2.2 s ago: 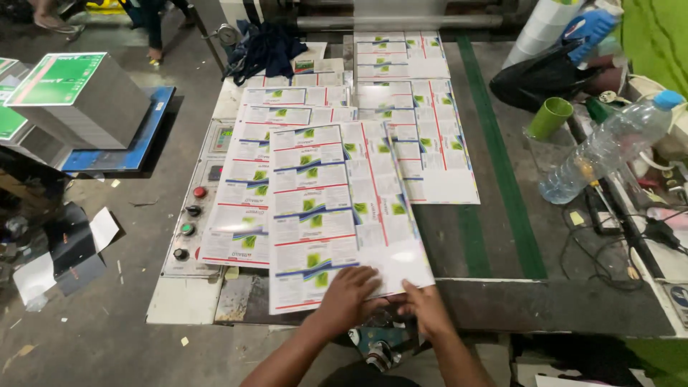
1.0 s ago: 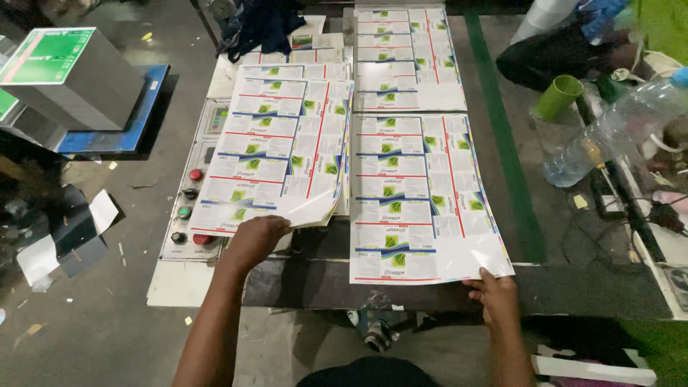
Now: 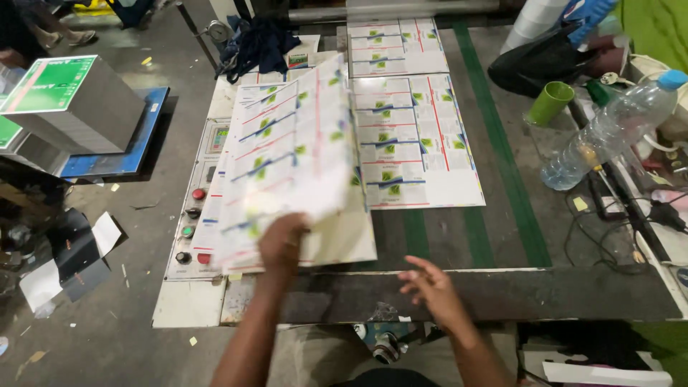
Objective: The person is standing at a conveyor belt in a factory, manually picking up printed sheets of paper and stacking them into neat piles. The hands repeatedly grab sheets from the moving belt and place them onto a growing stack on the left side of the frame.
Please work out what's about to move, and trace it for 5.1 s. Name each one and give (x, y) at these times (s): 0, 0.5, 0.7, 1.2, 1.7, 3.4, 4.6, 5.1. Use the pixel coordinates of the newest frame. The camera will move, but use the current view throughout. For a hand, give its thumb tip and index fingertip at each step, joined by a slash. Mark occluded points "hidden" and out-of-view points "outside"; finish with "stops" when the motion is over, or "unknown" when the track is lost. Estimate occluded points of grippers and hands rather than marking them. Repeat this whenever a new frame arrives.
printed label sheet: (288, 167) (380, 217) (437, 212) (428, 208) (336, 61) (336, 61) (336, 61) hidden
printed label sheet: hidden (289, 232) (309, 223) (276, 202) (265, 190) hidden (371, 68) (371, 68)
printed label sheet: hidden hidden hidden hidden hidden (254, 175) (297, 213) (360, 225)
left hand: (301, 223)/(301, 219) (344, 263)/(344, 247) (317, 246)/(298, 217) (270, 240)/(257, 210) (292, 284)/(292, 264) (288, 245)/(289, 246) (388, 278)/(386, 266) (306, 246)/(303, 220)
right hand: (413, 274)/(409, 258) (465, 287)/(463, 278) (512, 297)/(509, 291) (496, 292)/(493, 287) (478, 251)/(476, 248) unknown

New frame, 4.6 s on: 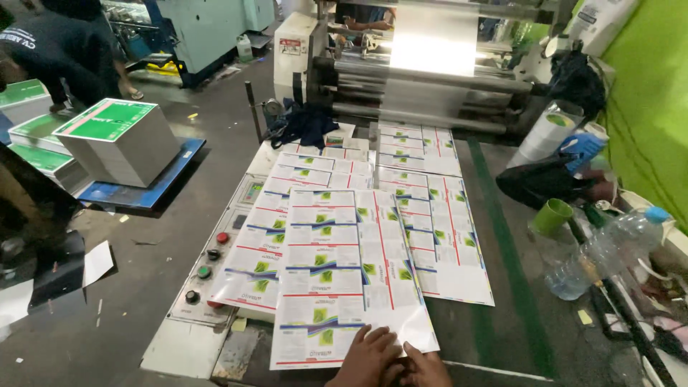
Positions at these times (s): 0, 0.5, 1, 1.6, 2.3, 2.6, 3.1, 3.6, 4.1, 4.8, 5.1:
printed label sheet: (346, 271) (400, 292) (443, 308) (449, 263) (465, 181) (465, 181) (465, 181) (465, 181) (465, 181) (465, 181) hidden
printed label sheet: (256, 247) (256, 247) (312, 221) (369, 237) (380, 288) (412, 308) (454, 315) (449, 303) (455, 268) (470, 219) (470, 219)
printed label sheet: hidden hidden hidden hidden (337, 209) (337, 209) (337, 209) (368, 221) (367, 222) (414, 224) (455, 256)
left hand: (394, 358)/(392, 345) (313, 312)/(315, 284) (298, 302)/(299, 297) (318, 310)/(318, 302) (401, 382)/(401, 360) (341, 314)/(342, 304) (321, 303)/(312, 274) (315, 292)/(311, 286) (311, 261)/(311, 259) (350, 283)/(356, 276) (397, 351)/(395, 334)

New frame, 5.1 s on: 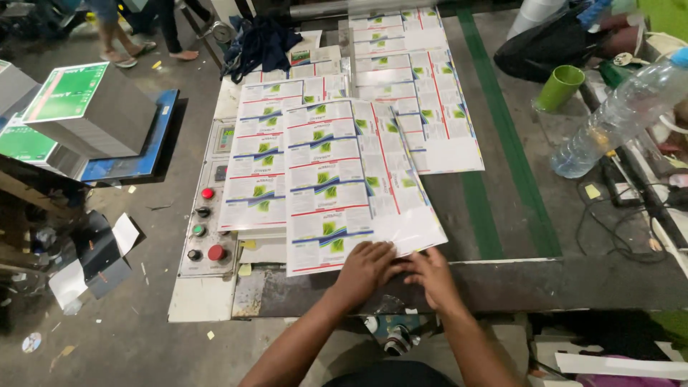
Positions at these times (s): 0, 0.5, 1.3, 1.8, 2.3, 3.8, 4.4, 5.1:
printed label sheet: (357, 183) (361, 179) (408, 172) (407, 129) (407, 129) (407, 129) (407, 129) hidden
printed label sheet: (260, 156) (260, 156) (282, 166) (278, 167) (349, 196) (380, 59) stops
printed label sheet: hidden hidden hidden hidden (253, 186) (284, 164) (362, 194) (449, 210)
printed label sheet: hidden hidden hidden hidden hidden hidden (271, 187) (293, 168)
left hand: (395, 266)/(391, 250) (334, 227)/(333, 213) (312, 230)/(307, 229) (272, 191)/(271, 187) (397, 275)/(392, 255) (262, 198)/(264, 201) (384, 269)/(383, 250) (314, 238)/(302, 216)
right hand: (412, 254)/(409, 246) (425, 242)/(423, 238) (471, 238)/(469, 236) (462, 254)/(461, 242) (409, 259)/(403, 257) (487, 258)/(489, 248) (432, 261)/(428, 258) (520, 295)/(517, 292)

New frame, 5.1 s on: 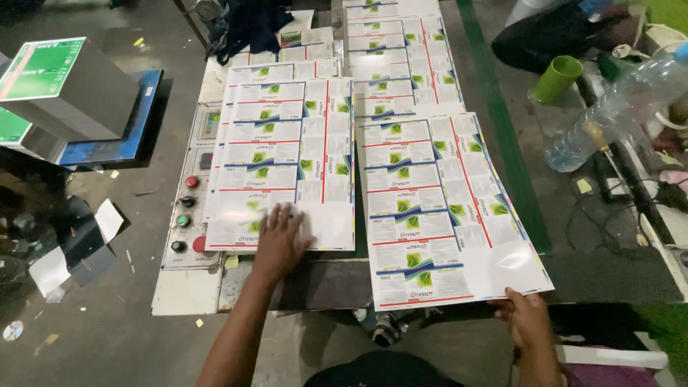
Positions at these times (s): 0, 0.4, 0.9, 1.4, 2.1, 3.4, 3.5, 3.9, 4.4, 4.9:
printed label sheet: (443, 206) (431, 202) (418, 165) (385, 32) (385, 32) (385, 32) (385, 32) (385, 32) hidden hidden
printed label sheet: (285, 161) (280, 160) (288, 182) (357, 210) (443, 224) (396, 147) stops
printed label sheet: hidden hidden hidden (264, 144) (264, 144) (262, 151) (290, 158) (342, 204) (433, 214) (431, 215)
printed label sheet: hidden hidden hidden hidden hidden hidden hidden (246, 153) (246, 153) (276, 159)
left hand: (305, 232)/(292, 209) (283, 228)/(283, 219) (311, 237)/(309, 226) (403, 287)/(398, 263) (306, 219)/(298, 201) (290, 203)/(289, 195) (326, 223)/(327, 211) (379, 272)/(373, 244) (299, 231)/(291, 208) (300, 221)/(292, 226)
right hand: (508, 288)/(505, 286) (491, 284)/(488, 278) (471, 239)/(468, 234) (419, 269)/(415, 265) (517, 291)/(515, 287) (455, 265)/(453, 255) (434, 268)/(430, 257) (418, 264)/(414, 259) (505, 283)/(507, 273) (498, 295)/(500, 289)

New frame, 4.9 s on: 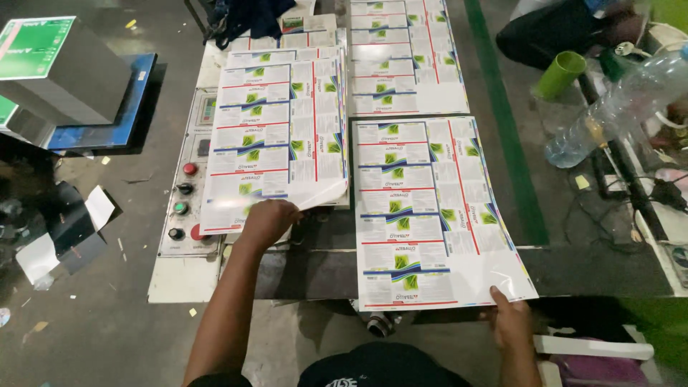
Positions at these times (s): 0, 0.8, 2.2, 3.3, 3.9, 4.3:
printed label sheet: (432, 206) (391, 12) (391, 12) (391, 12) (391, 12) hidden
printed label sheet: (279, 142) (275, 144) (445, 209) (399, 18) stops
printed label sheet: hidden hidden (275, 143) (276, 167) (367, 208) (432, 202)
printed label sheet: hidden hidden hidden hidden (252, 174) (282, 162)
left hand: (299, 210)/(291, 214) (283, 200)/(282, 198) (287, 210)/(287, 205) (330, 229)/(330, 220) (344, 255)/(343, 237) (333, 251)/(313, 209)
right hand: (494, 289)/(496, 283) (478, 259)/(484, 247) (509, 290)/(508, 287) (431, 256)/(431, 242) (450, 262)/(446, 258) (501, 277)/(498, 272)

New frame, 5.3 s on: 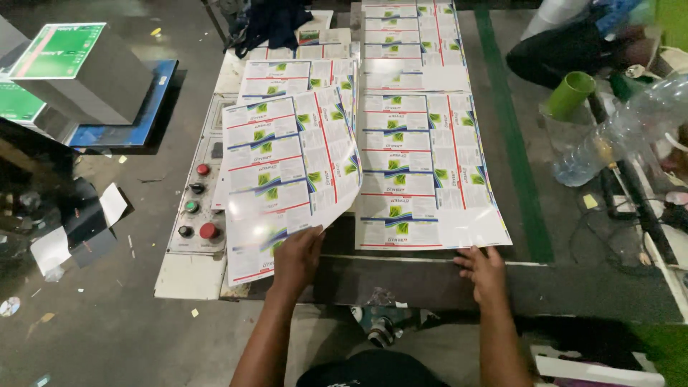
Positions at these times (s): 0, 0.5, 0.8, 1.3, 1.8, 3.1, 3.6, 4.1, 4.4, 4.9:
printed label sheet: (426, 169) (430, 128) (430, 128) (430, 128) (430, 128) (430, 128) hidden hidden hidden hidden
printed label sheet: (290, 181) (346, 211) (381, 216) (439, 236) (450, 233) (386, 85) stops
printed label sheet: hidden (279, 129) (279, 129) (279, 129) (286, 139) (351, 202) (408, 215) (446, 224) (432, 194) (427, 157)
printed label sheet: hidden hidden hidden hidden hidden (269, 140) (269, 140) (269, 140) (283, 134) (289, 133)
left hand: (321, 237)/(320, 230) (406, 297)/(403, 274) (345, 226)/(341, 216) (304, 206)/(304, 203) (303, 195)/(299, 198) (394, 285)/(398, 272) (329, 212)/(316, 192) (324, 220)/(323, 193) (312, 208)/(311, 206) (303, 181)/(299, 181)
right hand: (473, 246)/(470, 244) (412, 280)/(408, 279) (457, 277)/(453, 274) (509, 311)/(506, 306) (508, 317)/(507, 310) (414, 275)/(408, 269) unknown

